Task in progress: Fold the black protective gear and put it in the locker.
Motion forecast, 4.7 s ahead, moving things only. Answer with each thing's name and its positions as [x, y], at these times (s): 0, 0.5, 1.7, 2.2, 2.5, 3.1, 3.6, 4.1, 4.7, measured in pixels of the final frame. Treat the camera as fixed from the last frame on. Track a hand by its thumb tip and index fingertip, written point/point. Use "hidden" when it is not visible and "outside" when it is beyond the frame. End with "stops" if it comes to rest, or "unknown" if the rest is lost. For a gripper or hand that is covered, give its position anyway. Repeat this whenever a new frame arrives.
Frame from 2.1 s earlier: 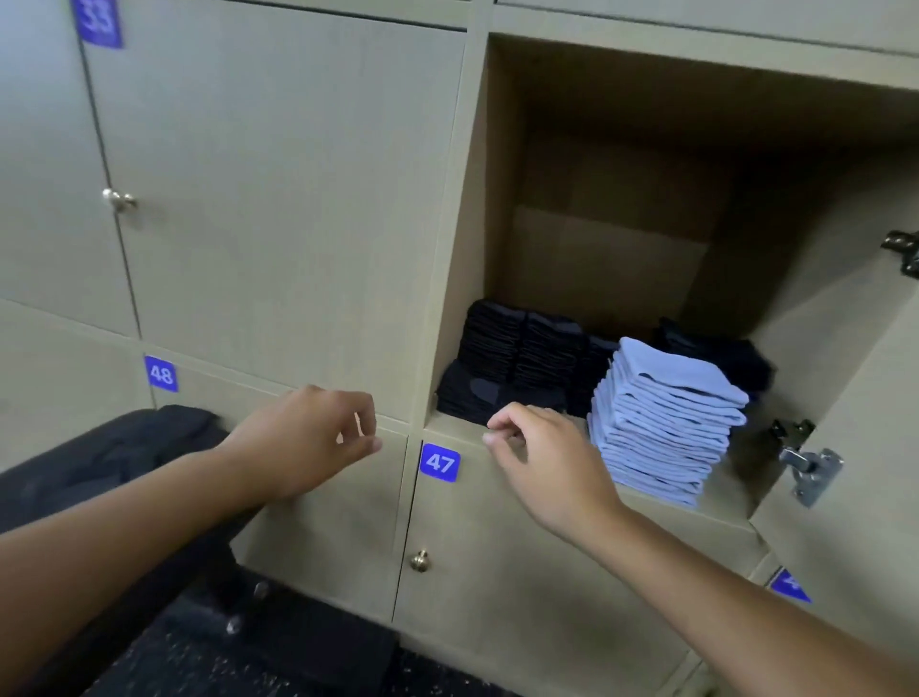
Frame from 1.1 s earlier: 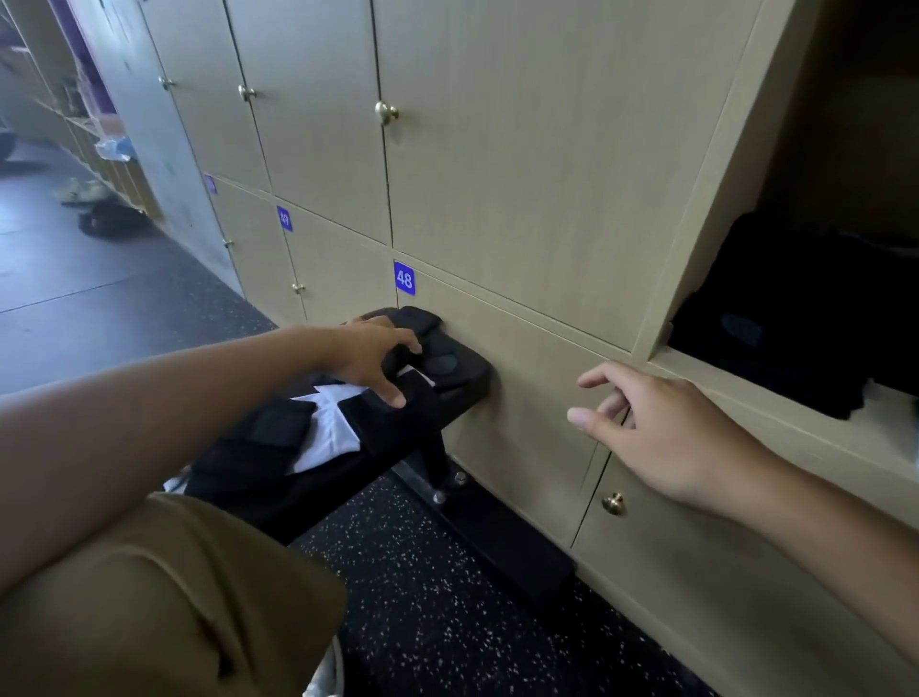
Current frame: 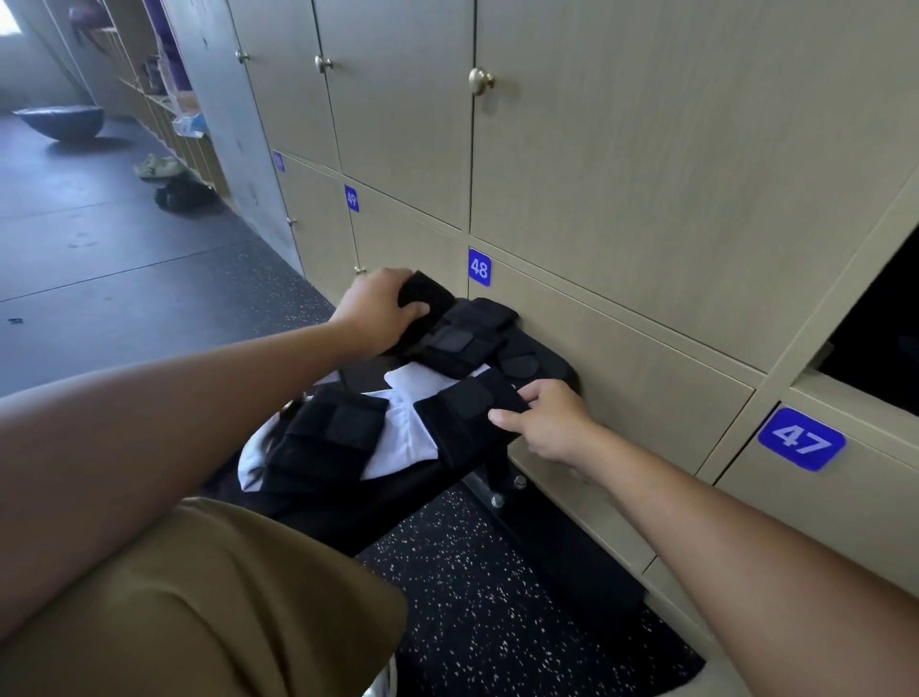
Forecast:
black folded velcro wrap: [468, 417] [521, 416] [693, 398] [836, 384] outside outside outside outside outside
black folded velcro wrap: [419, 306] [457, 338] [567, 315] [733, 341] [855, 375] outside [918, 342] [913, 344] [881, 333]
black folded velcro wrap: [416, 316] [454, 350] [548, 332] [672, 368] [756, 398] [859, 379] [832, 380] [840, 386] [818, 378]
left hand: [419, 304]/[416, 293] [474, 329]/[440, 324] [569, 315]/[564, 297] [732, 324]/[715, 312] [828, 336]/[801, 329] [902, 316]/[882, 295] [877, 339]/[865, 316] [871, 351]/[874, 329] [853, 339]/[850, 319]
right hand: [488, 414]/[508, 417] [538, 409]/[545, 409] [728, 397]/[718, 379] [881, 391]/[866, 357] outside outside outside outside outside

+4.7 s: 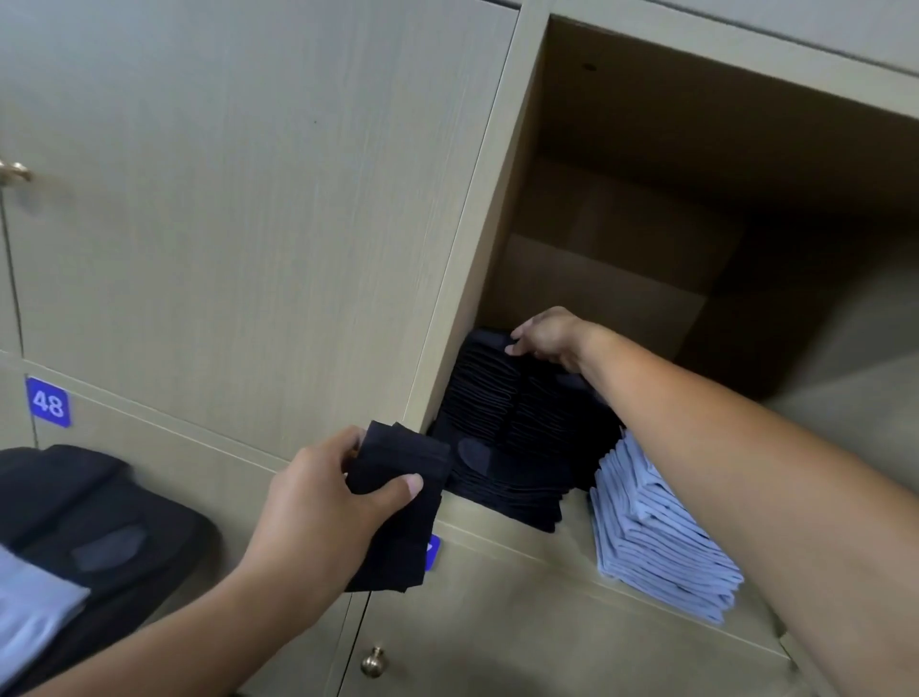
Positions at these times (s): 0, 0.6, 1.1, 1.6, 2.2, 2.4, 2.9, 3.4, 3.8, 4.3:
black folded velcro wrap: [398, 503] [425, 523] [472, 571] [510, 465] [519, 513] [528, 561] [511, 575] [528, 521] [584, 494] [655, 334]
black folded velcro wrap: [393, 517] [420, 531] [444, 592] [453, 599] [425, 543] [425, 558] [422, 585] [440, 544] [484, 512] [523, 485]
left hand: [413, 475]/[408, 459] [428, 479]/[426, 465] [491, 519]/[475, 502] [478, 570]/[469, 536] [462, 498]/[456, 486] [478, 524]/[466, 493] [476, 504]/[463, 495] [480, 490]/[466, 480] [498, 448]/[499, 462] [516, 433]/[522, 463]
right hand: [505, 351]/[513, 340] [479, 410]/[472, 402] [481, 492]/[489, 477] [553, 432]/[558, 432] [544, 472]/[541, 472] [523, 492]/[512, 440] [495, 510]/[494, 470] [533, 459]/[550, 473] [574, 467]/[551, 448] [671, 334]/[661, 321]

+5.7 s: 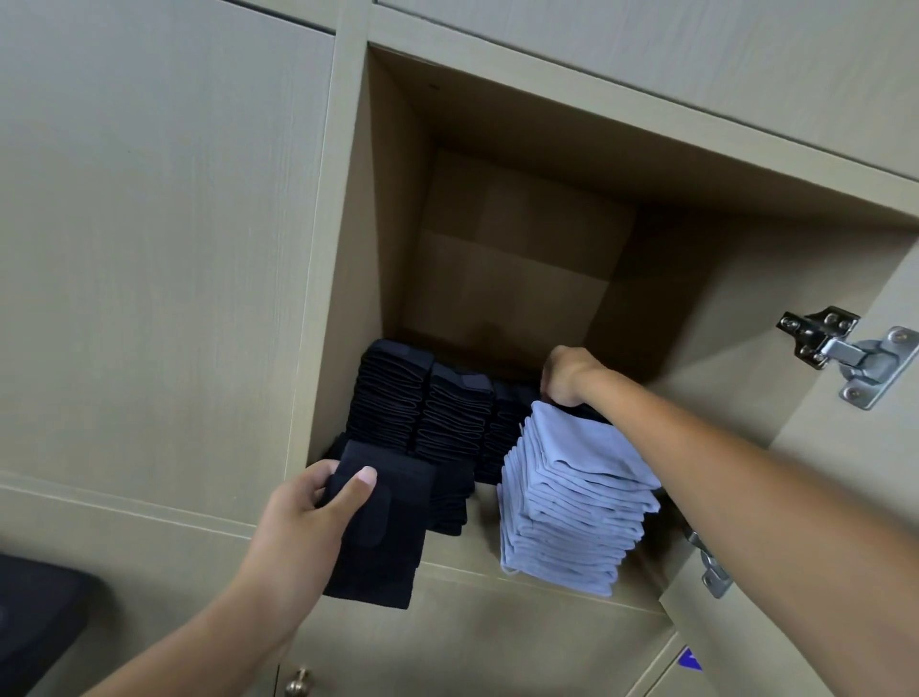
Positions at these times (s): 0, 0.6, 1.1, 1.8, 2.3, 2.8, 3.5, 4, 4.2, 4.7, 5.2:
black folded velcro wrap: [379, 525] [371, 532] [367, 537] [439, 460] [487, 343] [471, 351] [460, 372] [461, 378] [462, 382] [462, 382] hidden
left hand: [371, 472]/[384, 495] [361, 484]/[377, 484] [360, 488]/[371, 484] [340, 533]/[362, 541] [351, 548]/[368, 555] [375, 543]/[373, 553] [355, 549]/[371, 552] [330, 548]/[344, 552] [312, 544]/[336, 539] [258, 562]/[256, 580] outside
right hand: [554, 394]/[550, 392] [440, 423]/[444, 411] [396, 532]/[426, 486] [458, 473]/[469, 425] [505, 348]/[508, 317] [490, 350]/[488, 332] [470, 380]/[476, 367] [447, 384]/[445, 378] [415, 441]/[408, 433] [365, 565]/[357, 559] [213, 637]/[213, 626]

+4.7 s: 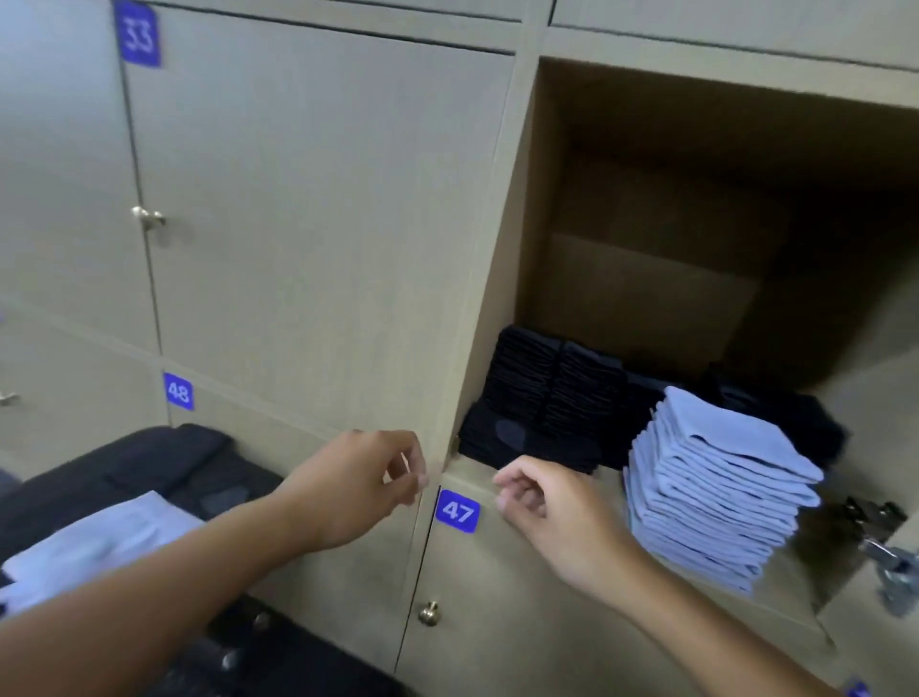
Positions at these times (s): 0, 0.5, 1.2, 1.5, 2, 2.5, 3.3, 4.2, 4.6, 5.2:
black folded velcro wrap: hidden outside outside outside outside outside [216, 515] [359, 565] [379, 599] [308, 617]
narrow black strap with oval patch: [227, 500] [227, 500] [227, 500] [227, 500] [231, 499] [235, 458] [285, 480] [474, 460] [454, 500] [390, 569]
left hand: [419, 476]/[418, 487] [247, 480]/[240, 485] outside outside outside outside [179, 469]/[224, 465] [368, 490]/[384, 478] [424, 483]/[418, 538] [381, 538]/[387, 534]
right hand: [499, 499]/[492, 493] [386, 525]/[386, 517] [232, 497]/[241, 483] [214, 494]/[235, 480] [213, 512]/[262, 482] [241, 453]/[247, 454] [298, 466]/[281, 475] [497, 448]/[483, 440] [473, 492]/[451, 488] [424, 548]/[433, 494]

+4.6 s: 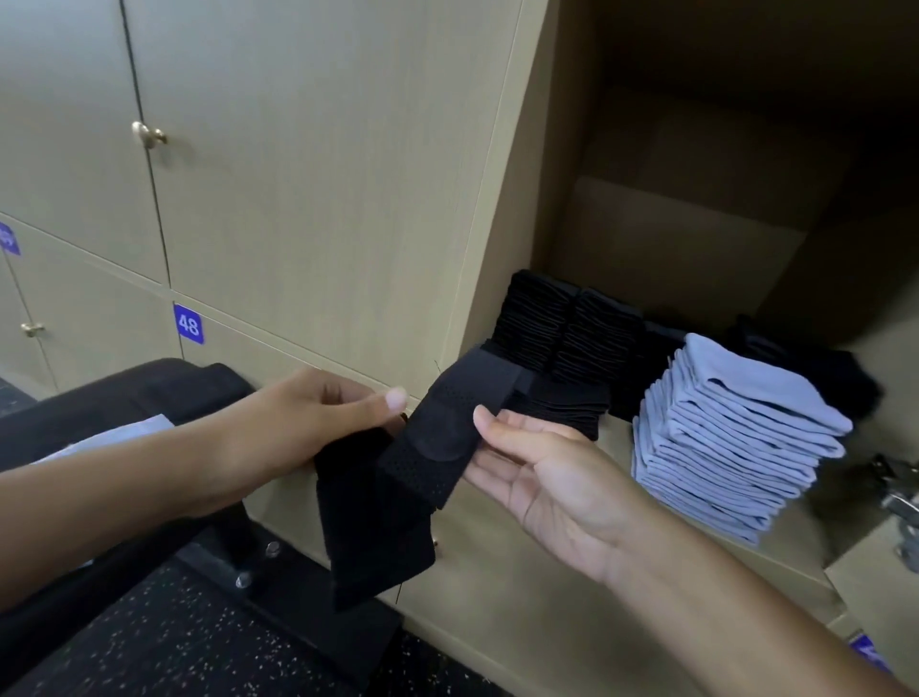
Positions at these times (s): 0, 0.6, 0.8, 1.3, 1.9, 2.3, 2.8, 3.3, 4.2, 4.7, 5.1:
black folded velcro wrap: [372, 514] [299, 528] [251, 560] [317, 546] [396, 511] [377, 496] [356, 490] [358, 489] [389, 472] [443, 452] [480, 444]
narrow black strap with oval patch: [452, 424] [382, 483] [354, 534] [397, 491] [480, 463] [537, 327] [527, 366] [527, 390] [540, 373] stops
left hand: [420, 401]/[414, 459] [376, 458]/[382, 453] [360, 500]/[367, 494] [396, 463]/[395, 462] [462, 437]/[450, 456] [437, 426]/[427, 445] [412, 421]/[402, 439] [408, 420]/[403, 437] [406, 428]/[413, 420] [439, 405]/[422, 358] [470, 408]/[454, 429]
right hand: [473, 418]/[452, 415] [418, 468]/[430, 417] [388, 567]/[376, 501] [432, 434]/[441, 467] [464, 445]/[469, 440] [531, 363]/[546, 340] [527, 386]/[529, 363] [510, 410]/[516, 382] [456, 424]/[460, 420] [468, 431]/[467, 410] [492, 398]/[509, 367]

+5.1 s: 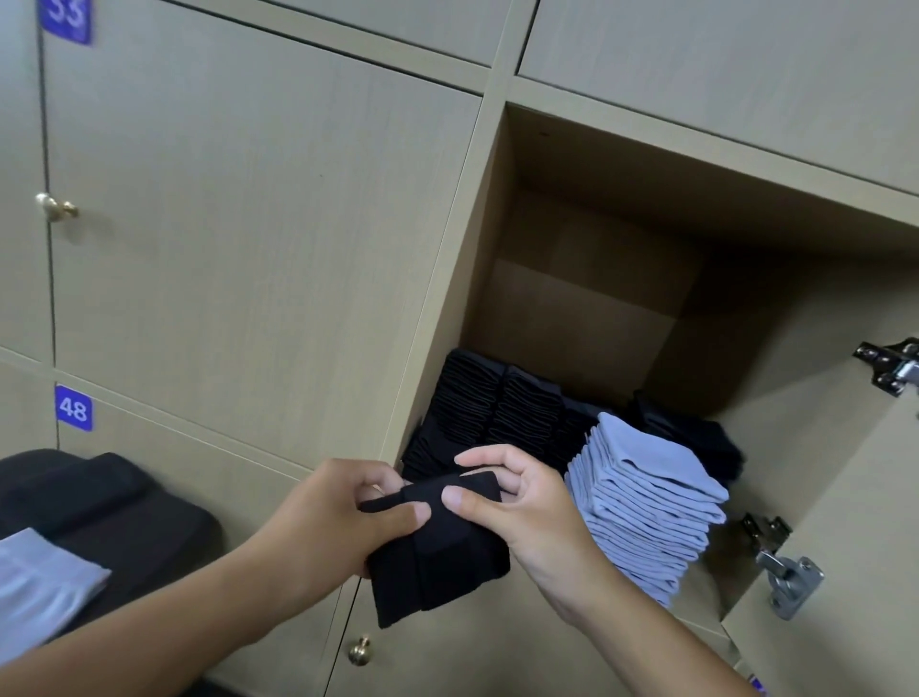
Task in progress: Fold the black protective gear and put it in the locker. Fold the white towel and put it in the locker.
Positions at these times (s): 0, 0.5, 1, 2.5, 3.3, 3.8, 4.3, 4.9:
black folded velcro wrap: [435, 546] [426, 473] [496, 438] [592, 389] [583, 402] hidden hidden hidden
left hand: [422, 507]/[407, 531] [406, 468]/[384, 467] [443, 494]/[426, 480] [440, 526]/[426, 524] [421, 535]/[406, 536] [395, 518]/[380, 525] [297, 518]/[283, 526] [67, 469]/[44, 477]
right hand: [444, 496]/[457, 461] [458, 479]/[492, 457] [524, 431]/[515, 417] [608, 391]/[611, 385] [581, 404]/[588, 401] [508, 422]/[508, 426] [394, 547]/[395, 548] [311, 589]/[316, 583]

